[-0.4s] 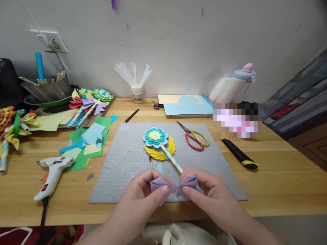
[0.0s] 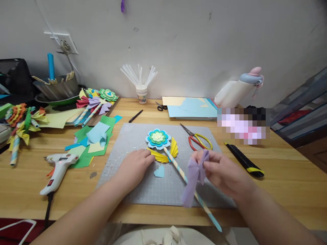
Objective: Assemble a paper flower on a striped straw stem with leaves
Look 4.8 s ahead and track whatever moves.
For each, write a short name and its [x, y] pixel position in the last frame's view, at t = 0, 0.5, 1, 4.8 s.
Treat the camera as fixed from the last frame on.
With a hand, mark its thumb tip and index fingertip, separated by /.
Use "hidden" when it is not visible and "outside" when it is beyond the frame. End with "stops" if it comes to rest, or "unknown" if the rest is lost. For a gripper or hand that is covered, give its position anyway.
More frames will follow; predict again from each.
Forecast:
purple paper bow: [197, 173] [193, 169] [171, 176] [172, 173]
left hand: [150, 163]/[156, 166] [157, 175]/[158, 162] [159, 182]/[168, 184] unknown
right hand: [201, 162]/[197, 166] [189, 148]/[184, 157] [182, 178]/[177, 181] [184, 172]/[180, 183]

